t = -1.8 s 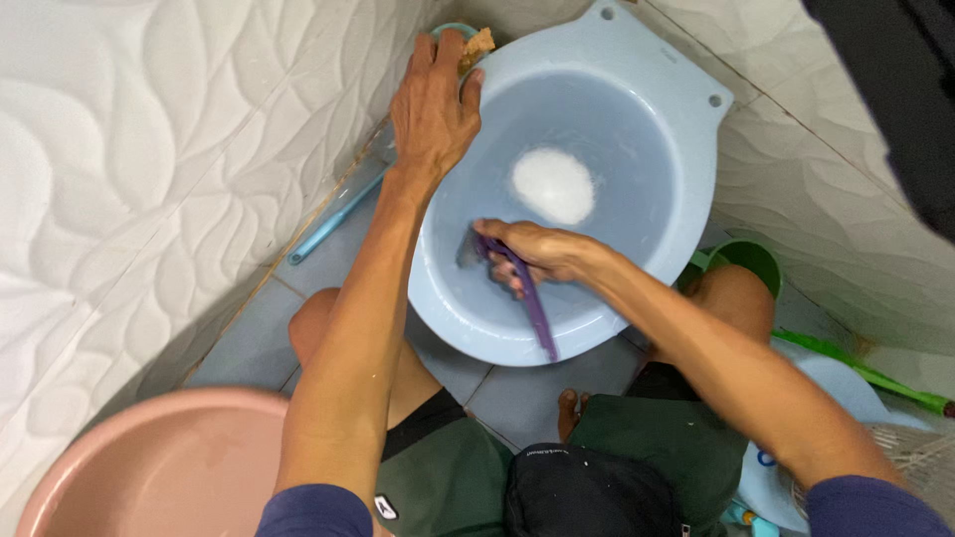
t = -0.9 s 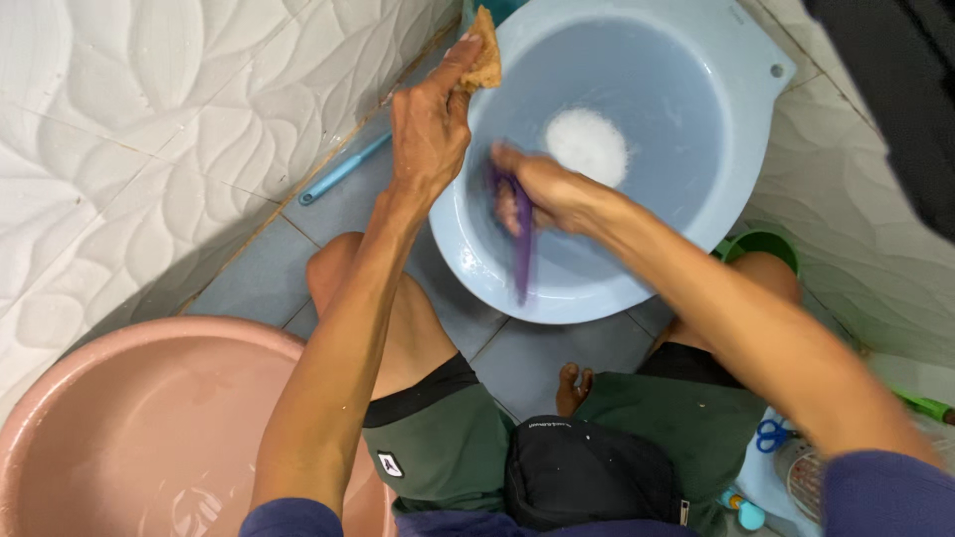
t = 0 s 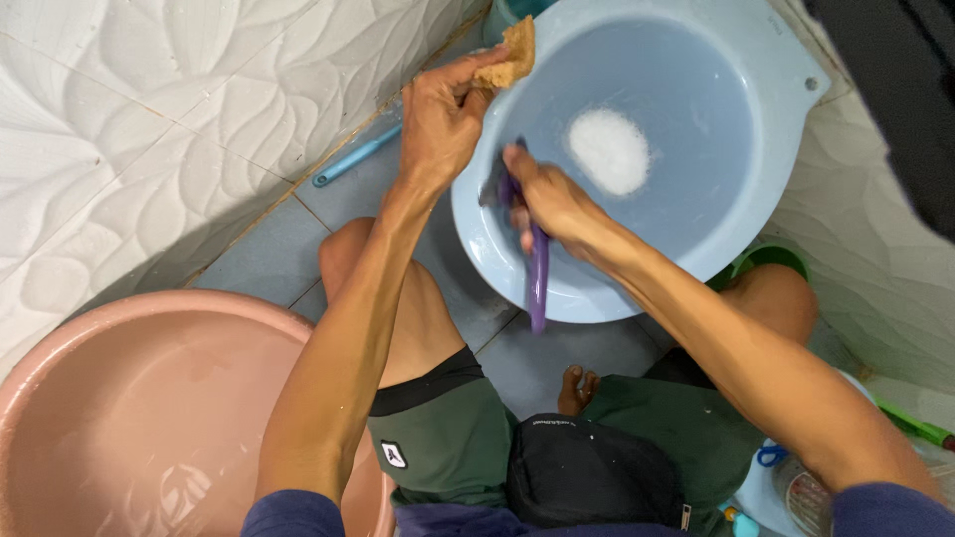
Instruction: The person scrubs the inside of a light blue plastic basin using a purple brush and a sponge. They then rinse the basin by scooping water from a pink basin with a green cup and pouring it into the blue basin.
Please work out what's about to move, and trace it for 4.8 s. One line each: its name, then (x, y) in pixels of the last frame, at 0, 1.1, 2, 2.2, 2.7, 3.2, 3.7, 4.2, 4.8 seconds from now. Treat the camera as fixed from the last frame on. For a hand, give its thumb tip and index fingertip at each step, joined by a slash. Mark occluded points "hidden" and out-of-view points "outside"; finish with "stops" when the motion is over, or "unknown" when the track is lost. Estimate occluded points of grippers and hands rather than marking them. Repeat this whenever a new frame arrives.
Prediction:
purple scrub brush: (531, 224) (652, 247) (692, 243) (557, 280) (537, 271) (690, 273) (845, 164) (766, 207) (708, 158)
yellow-brown sponge: (509, 55) (521, 86) (531, 119) (535, 118) (536, 127) (620, 194) (670, 271) (639, 268) (645, 268)
light blue plastic basin: (627, 149) (614, 160) (612, 160) (618, 167) (620, 160) (622, 149) (621, 156) stops
left hand: (477, 90)/(504, 50) (497, 116)/(526, 81) (506, 140)/(538, 109) (512, 134)/(543, 102) (510, 146)/(538, 116) (585, 204)/(616, 188) (640, 285)/(660, 257) (667, 303)/(661, 249) (663, 302)/(665, 255)
right hand: (509, 152)/(524, 206) (568, 230)/(609, 256) (592, 232)/(637, 257) (510, 237)/(548, 269) (512, 259)/(540, 250) (659, 278)/(677, 252) (757, 174)/(801, 143) (664, 230)/(689, 217) (660, 209)/(663, 192)

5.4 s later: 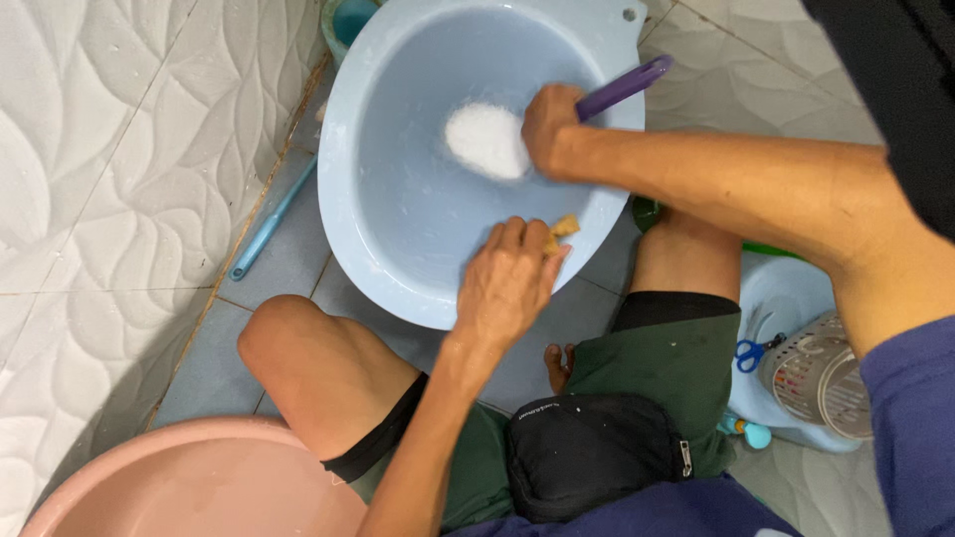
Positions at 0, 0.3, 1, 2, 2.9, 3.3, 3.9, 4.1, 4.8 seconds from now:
purple scrub brush: (589, 104) (597, 139) (435, 199) (593, 66) (551, 89) (437, 151) (437, 150) (490, 121) (534, 62)
yellow-brown sponge: (555, 233) (431, 198) (335, 216) (369, 203) (369, 205) (364, 204) (365, 202) (364, 199) (365, 194)
light blue plastic basin: (482, 149) (473, 149) (468, 156) (464, 145) (466, 146) (461, 149) stops
left hand: (560, 252)/(539, 244) (421, 204)/(419, 183) (321, 229)/(289, 201) (358, 210)/(354, 187) (355, 215)/(351, 197) (350, 213)/(342, 194) (351, 206)/(332, 194) (344, 214)/(327, 185) (351, 198)/(339, 184)
right hand: (535, 194)/(547, 174) (530, 180)/(545, 173) (376, 151)/(406, 167) (524, 91)/(546, 53) (505, 95)/(509, 72) (409, 170)/(432, 144) (431, 165)/(445, 134) (428, 144)/(465, 115) (478, 104)/(498, 84)

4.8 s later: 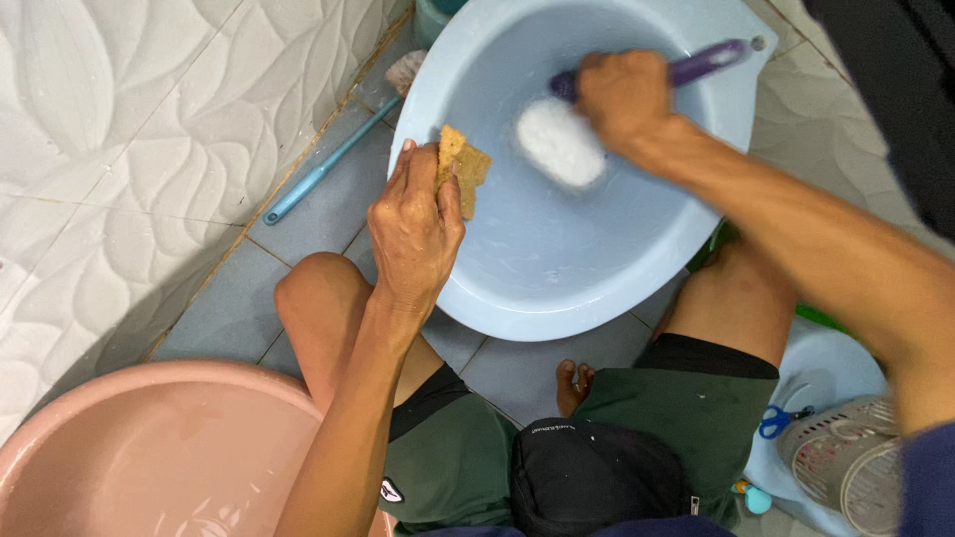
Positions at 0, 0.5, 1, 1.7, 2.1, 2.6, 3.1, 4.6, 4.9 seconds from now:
purple scrub brush: (649, 76) (695, 63) (712, 109) (606, 176) (517, 155) (496, 148) (537, 141) (691, 106) (690, 108)
yellow-brown sponge: (463, 169) (465, 171) (460, 172) (432, 162) (425, 152) (425, 153) (433, 154) (471, 164) (466, 157)
left hand: (447, 169)/(440, 153) (448, 174)/(437, 152) (441, 165)/(435, 154) (403, 150)/(400, 160) (393, 149)/(389, 156) (399, 147)/(395, 154) (407, 145)/(401, 153) (451, 160)/(443, 151) (445, 155)/(438, 151)
right hand: (577, 105)/(604, 89) (613, 106)/(645, 93) (636, 158)/(653, 139) (549, 188)/(574, 164) (490, 149)/(520, 139) (490, 132)/(514, 132) (495, 105)/(510, 113) (611, 113)/(641, 102) (611, 114)/(642, 95)

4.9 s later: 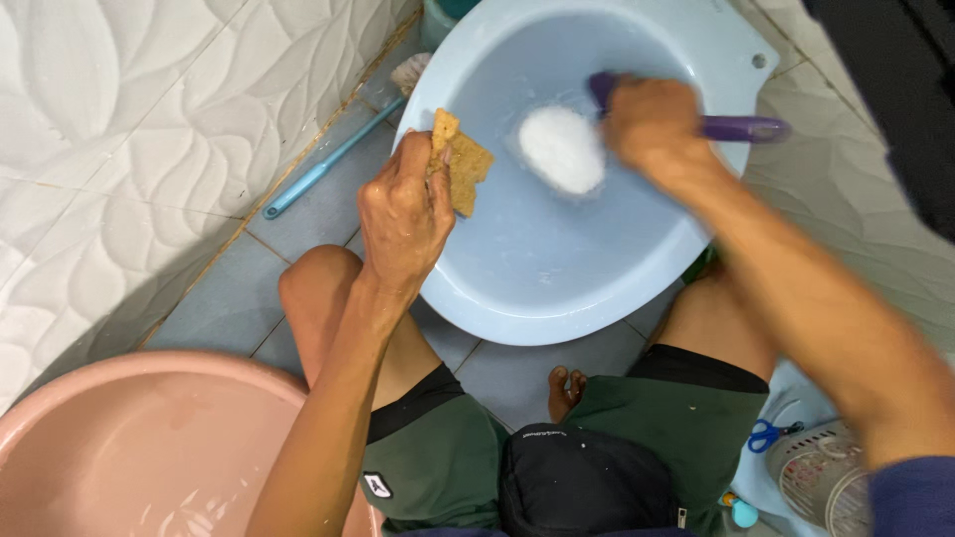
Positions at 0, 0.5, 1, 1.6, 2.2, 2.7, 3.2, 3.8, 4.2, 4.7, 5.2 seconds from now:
purple scrub brush: (680, 119) (690, 96) (583, 34) (446, 138) (417, 204) (424, 234) (479, 284) (503, 202) (496, 199) (509, 158) (616, 196)
yellow-brown sponge: (460, 160) (454, 161) (450, 164) (287, 83) (259, 102) (271, 139) (326, 145) (355, 161) (384, 143) (404, 147) (423, 161)
left hand: (440, 157)/(433, 152) (433, 152)/(424, 152) (427, 150)/(416, 150) (250, 85)/(224, 59) (231, 108)/(157, 70) (237, 141)/(167, 113) (302, 148)/(258, 113) (326, 179)/(326, 152) (357, 153)/(364, 150) (386, 151)/(371, 134) (394, 159)/(369, 107)
right hand: (604, 123)/(634, 105) (604, 95)/(634, 60) (521, 23)/(553, 33) (417, 133)/(447, 151) (378, 167)/(416, 184) (387, 236)/(424, 238) (459, 292)/(480, 288) (462, 168)/(473, 195) (469, 174)/(467, 196) (490, 120)/(484, 140) (534, 210)/(569, 217)

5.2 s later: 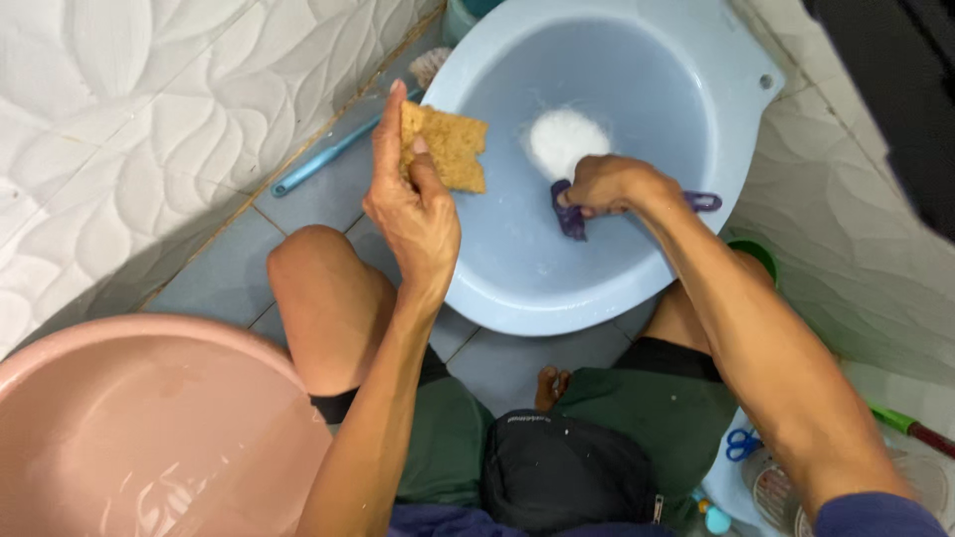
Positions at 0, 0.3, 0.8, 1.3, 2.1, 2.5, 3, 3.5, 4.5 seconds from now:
purple scrub brush: (627, 204) (609, 195) (547, 231) (611, 229) (721, 165) (778, 151) (790, 155) (743, 42) outside
yellow-brown sponge: (443, 148) (441, 146) (433, 152) (448, 157) (476, 176) (548, 194) (551, 151) (561, 7) (469, 114)
light blue plastic basin: (585, 155) (585, 155) (585, 155) (585, 155) (566, 170) (561, 148) (561, 148) (585, 138) (578, 159)
left hand: (415, 143)/(396, 89) (415, 141)/(393, 88) (411, 138)/(388, 93) (425, 144)/(405, 93) (455, 161)/(469, 125) (530, 186)/(534, 122) (525, 125)/(513, 86) (541, 7)/outside (460, 84)/(460, 58)
right hand: (544, 209)/(578, 220) (517, 207)/(537, 219) (498, 232)/(543, 240) (541, 243)/(581, 247) (672, 192)/(724, 187) (699, 177)/(704, 168) (778, 148)/(785, 159) (732, 11)/(728, 53) outside

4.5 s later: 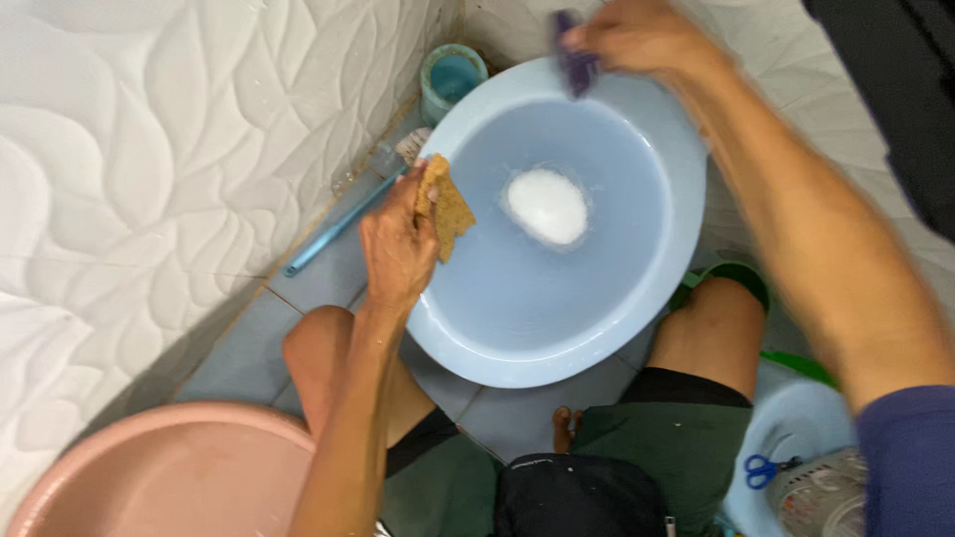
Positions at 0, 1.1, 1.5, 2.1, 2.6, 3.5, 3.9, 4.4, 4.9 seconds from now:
purple scrub brush: (597, 57) (619, 161) (583, 144) (567, 159) (560, 175) (499, 250) (557, 304) (541, 300) (525, 289)
yellow-brown sponge: (443, 206) (488, 192) (484, 191) (457, 185) (456, 185) (328, 188) (348, 240) (363, 242) (362, 249)
left hand: (431, 183)/(428, 161) (474, 207)/(473, 198) (475, 200)/(472, 191) (442, 164)/(446, 156) (436, 175)/(446, 173) (299, 185)/(318, 171) (318, 234)/(336, 223) (332, 242)/(345, 230) (334, 250)/(344, 234)
right hand: (540, 49)/(560, 64) (580, 149)/(612, 124) (559, 166)/(595, 136) (543, 163)/(560, 143) (505, 184)/(496, 158) (469, 279)/(483, 269) (499, 289)/(509, 279) (484, 279)/(503, 277) (476, 259)/(498, 258)

